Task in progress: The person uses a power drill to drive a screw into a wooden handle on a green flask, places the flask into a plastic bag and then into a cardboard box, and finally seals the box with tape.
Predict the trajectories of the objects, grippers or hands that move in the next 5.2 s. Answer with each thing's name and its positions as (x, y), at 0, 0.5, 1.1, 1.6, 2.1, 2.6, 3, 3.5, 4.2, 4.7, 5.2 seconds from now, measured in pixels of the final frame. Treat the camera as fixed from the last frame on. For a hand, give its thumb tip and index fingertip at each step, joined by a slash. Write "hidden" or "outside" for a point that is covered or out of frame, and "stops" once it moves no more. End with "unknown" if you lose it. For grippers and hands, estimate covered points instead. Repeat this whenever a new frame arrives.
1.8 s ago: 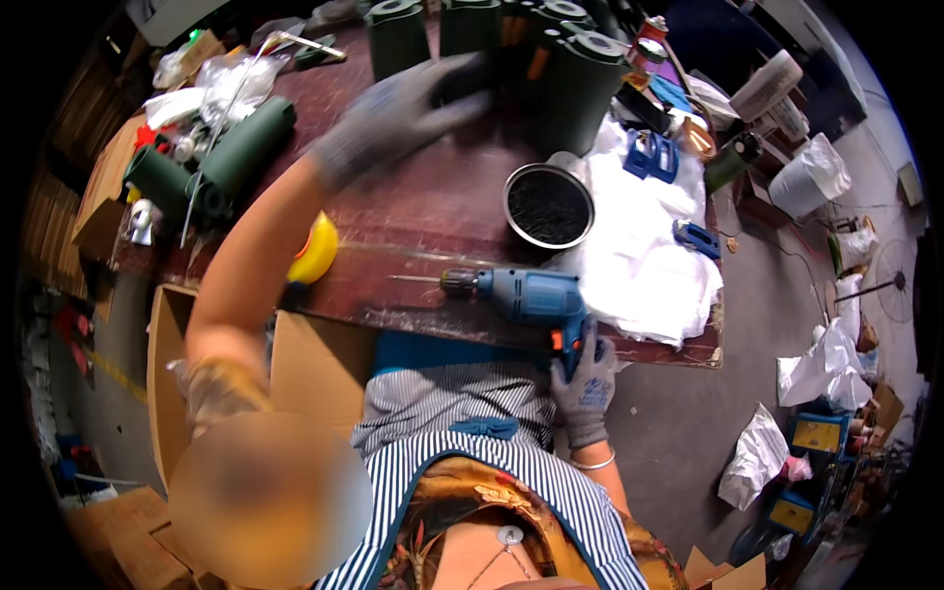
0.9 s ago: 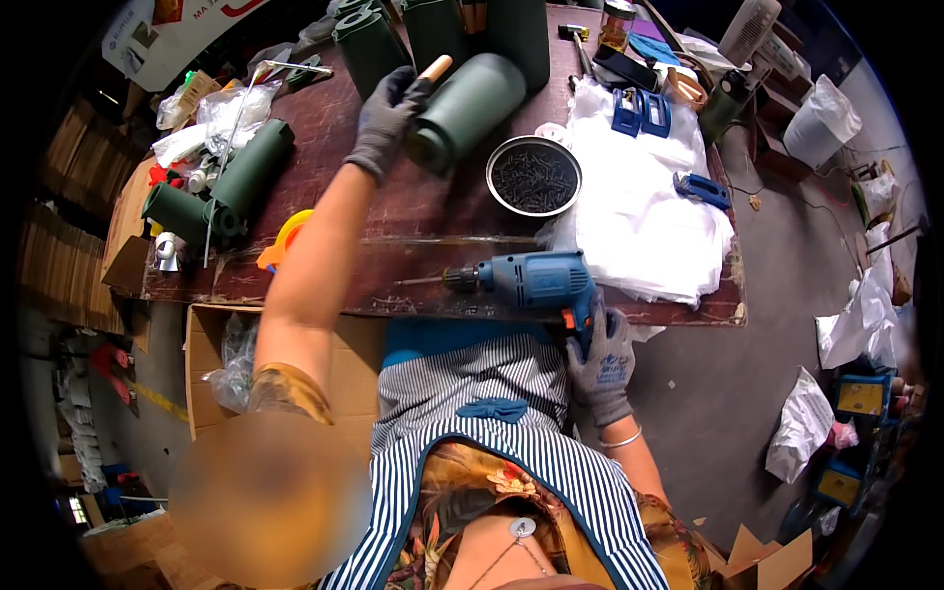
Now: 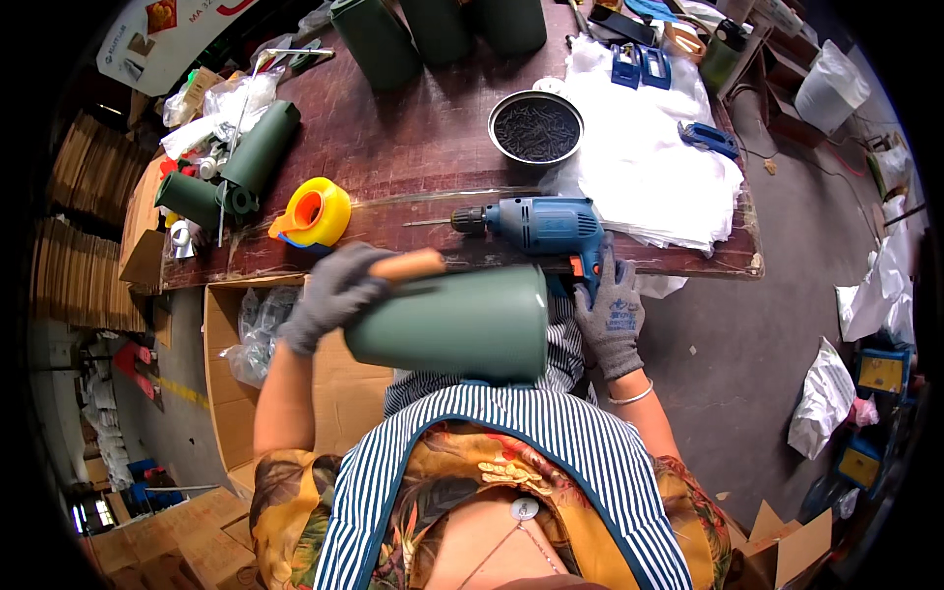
blue power drill: (546, 226) (550, 229) (582, 247) (584, 244) (583, 245) (616, 254) (618, 252) (588, 236) (573, 233) (571, 233) (566, 229)
green flask with wooden handle: (450, 322) (473, 308) (473, 308) (473, 308) (473, 308) (462, 310) (463, 307) (459, 302) stops
black screw: hidden hidden hidden (441, 216) (444, 216) (489, 229) (492, 273) hidden hidden hidden hidden
left hand: (381, 291)/(388, 257) (524, 146)/(542, 120) (432, 180)/(442, 163) (435, 221)/(448, 208) (438, 217)/(450, 199) (429, 268)/(439, 234) (428, 271)/(441, 243) stops
right hand: (580, 291)/(611, 239) (580, 297)/(613, 244) (605, 319)/(652, 271) (611, 319)/(654, 275) (631, 298)/(642, 275) (686, 289)/(662, 296) (693, 275)/(673, 292) (665, 256)/(644, 277) (658, 249)/(628, 280) (652, 248)/(627, 281) (640, 246)/(620, 270)

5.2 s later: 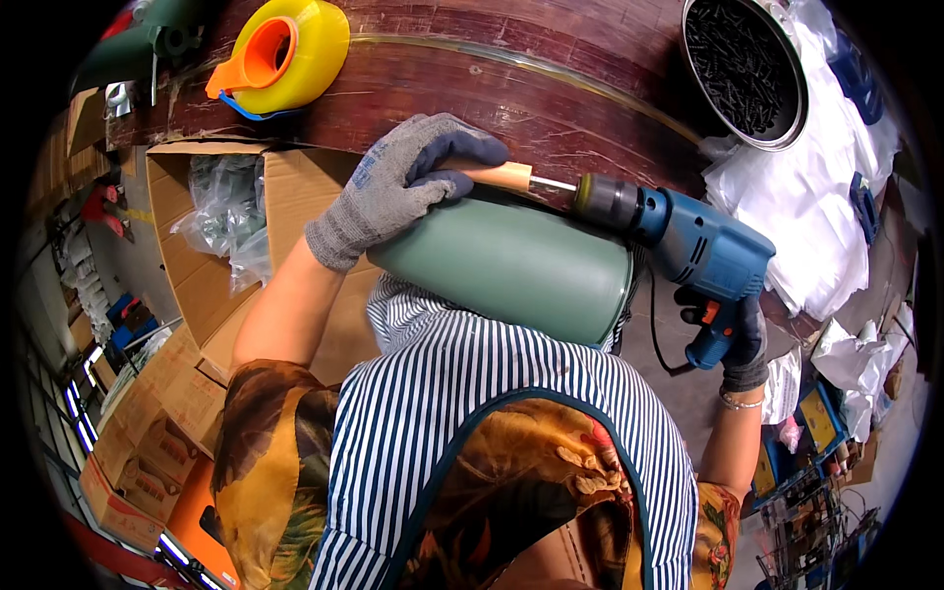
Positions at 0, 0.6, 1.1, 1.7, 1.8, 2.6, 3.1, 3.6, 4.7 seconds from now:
blue power drill: (708, 248) (693, 199) (683, 186) (683, 186) (683, 186) (683, 186) (683, 186) (699, 193) (709, 240)
green flask with wooden handle: (506, 268) (525, 318) (523, 258) (523, 258) (523, 258) (409, 344) (243, 302) hidden hidden
clear plastic bag: hidden hidden hidden (668, 18) (523, 47) (400, 331) (232, 301) hidden hidden
left hand: (473, 188)/(494, 152) (507, 276)/(567, 246) (817, 195)/(837, 154) outside (410, 40)/outside (366, 306)/(384, 283) (265, 275)/(258, 271) unknown
right hand: (755, 291)/(711, 267) (690, 243)/(720, 239) (872, 198)/(868, 181) (724, 231)/(703, 179) (674, 339)/(680, 278) (584, 340)/(594, 302) (616, 321)/(621, 288) (671, 269)/(749, 261) (673, 294)/(750, 283)

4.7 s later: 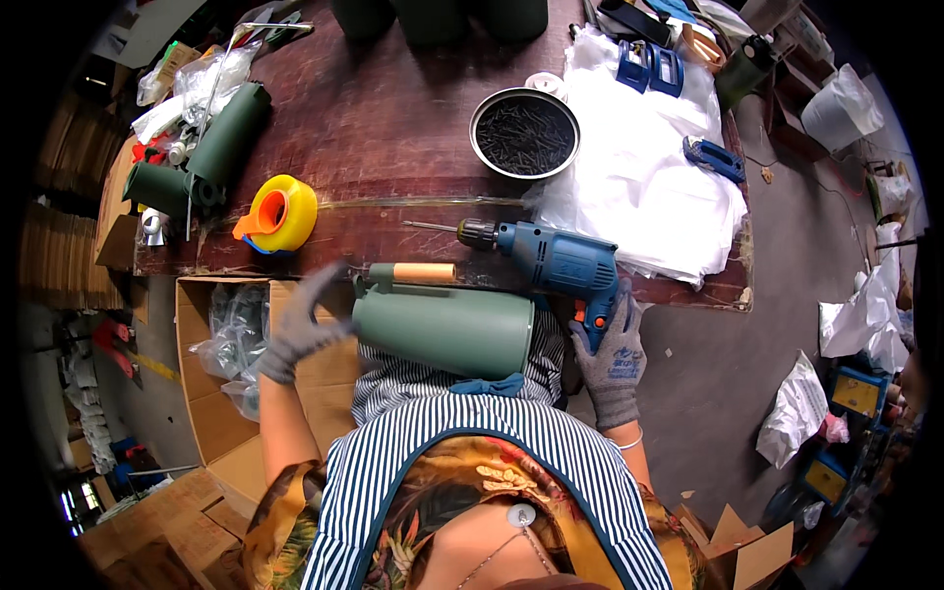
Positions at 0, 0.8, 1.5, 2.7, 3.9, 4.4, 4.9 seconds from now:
blue power drill: (563, 261) (571, 271) (571, 267) (609, 287) (564, 263) (566, 264) (579, 270)
green flask with wooden handle: (443, 327) (443, 327) (443, 327) (434, 333) (443, 344) (448, 348) (455, 357)
black screw: hidden hidden (425, 214) (468, 282) hidden hidden hidden
left hand: (354, 319)/(340, 264) (404, 203)/(417, 193) (403, 214)/(426, 205) (398, 281)/(408, 250) (396, 280)/(408, 252) (396, 281)/(408, 253) (398, 291)/(402, 257)
right hand: (576, 326)/(631, 281) (584, 342)/(639, 296) (588, 342)/(640, 294) (682, 315)/(653, 323) (642, 277)/(609, 305) (642, 276)/(608, 306) (653, 298)/(619, 314)

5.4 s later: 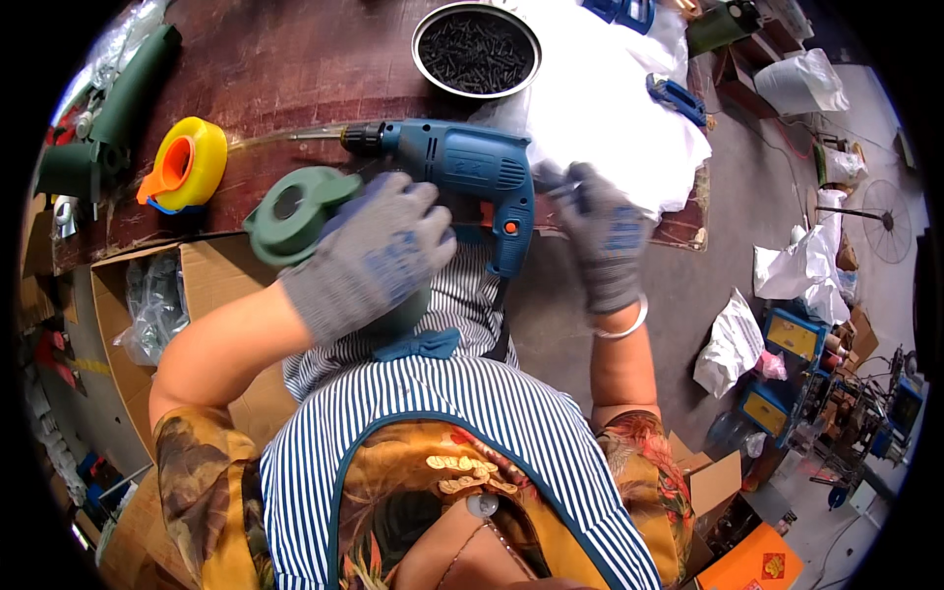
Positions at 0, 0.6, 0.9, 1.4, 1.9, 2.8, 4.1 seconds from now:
blue power drill: (472, 162) (472, 162) (472, 162) (472, 162) (472, 162) (487, 153) (499, 175)
green flask with wooden handle: (347, 258) (357, 250) (357, 250) (357, 250) (298, 316) (136, 339) hidden
clear plastic bag: hidden (576, 109) (422, 53) (328, 245) (281, 327) (135, 328) hidden
left hand: (412, 257)/(434, 235) (575, 50)/(559, 36) (323, 61)/(333, 40) (284, 315)/(270, 275) (213, 337)/(201, 272) (141, 349)/(130, 333) (298, 292)/(273, 234)
right hand: (555, 182)/(584, 169) (619, 48)/(606, 33) (475, 143)/(456, 136) (470, 331)/(461, 317) (467, 325)/(458, 293) (533, 238)/(581, 197) (520, 250)/(577, 185)

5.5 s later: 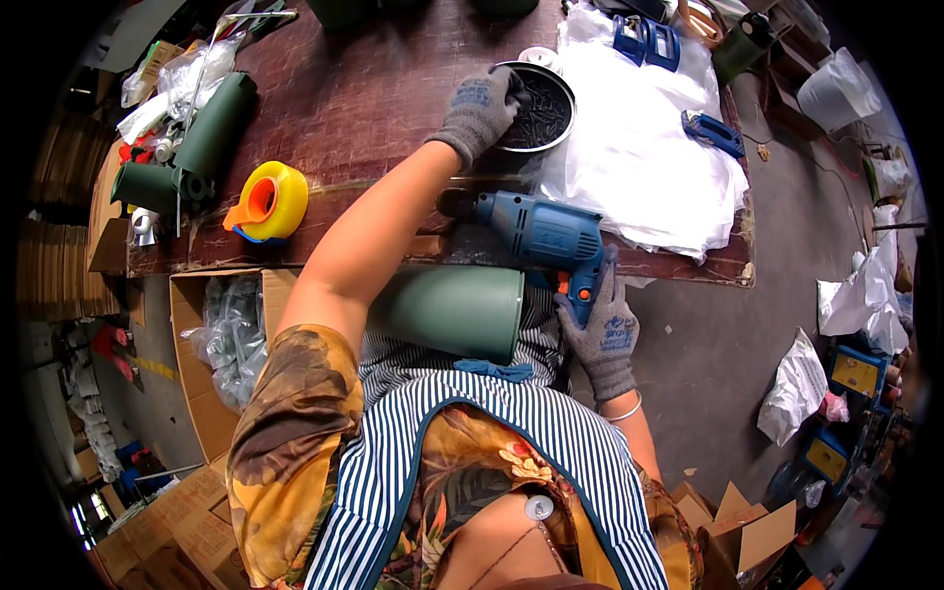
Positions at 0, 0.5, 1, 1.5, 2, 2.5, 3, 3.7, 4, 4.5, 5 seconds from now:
blue power drill: (546, 232) (546, 233) (538, 234) (533, 244) (535, 243) (534, 241) (535, 241) (555, 243) (598, 263) (608, 264) (600, 257)
black screw: hidden hidden hidden hidden (403, 184) (409, 183) (411, 179) (421, 167) (460, 210) (468, 260) (462, 262)
left hand: (518, 99)/(510, 83) (522, 94)/(522, 78) (371, 159)/(390, 148) (362, 168)/(369, 159) (394, 187)/(407, 178) (396, 178)/(409, 173) (402, 175)/(412, 170) (378, 200)/(365, 169) (388, 262)/(388, 231) (400, 262)/(405, 233) (400, 257)/(408, 230)
right hand: (559, 299)/(618, 247) (560, 300)/(619, 248) (565, 298)/(622, 246) (571, 308)/(628, 257) (572, 314)/(625, 267) (569, 316)/(625, 268) (569, 313)/(622, 268) (616, 290)/(597, 284) (663, 300)/(635, 303) (682, 300)/(656, 310) (677, 294)/(652, 306)

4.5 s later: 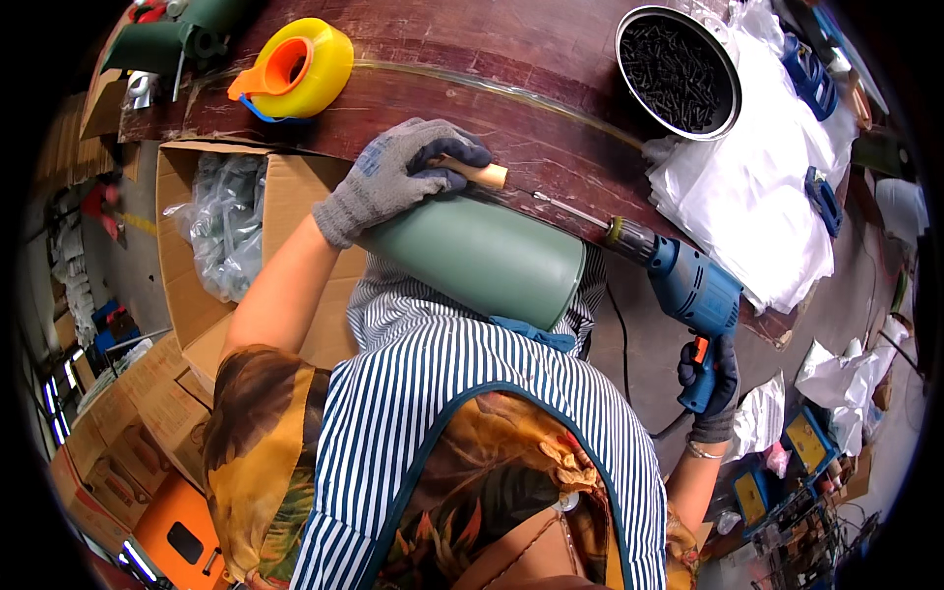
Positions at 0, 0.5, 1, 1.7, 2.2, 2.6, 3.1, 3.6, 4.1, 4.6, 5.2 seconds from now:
blue power drill: (693, 288) (694, 287) (679, 259) (677, 257) (677, 258) (677, 256) (674, 255) (675, 254) (675, 254) (672, 250) (666, 241)
right hand: (729, 340)/(699, 331) (729, 336)/(699, 329) (720, 304)/(687, 304) (726, 289)/(674, 293) (725, 293)/(674, 297) (722, 292)/(674, 294) (721, 287)/(670, 287) (721, 291)/(674, 294) (718, 280)/(668, 285) stops

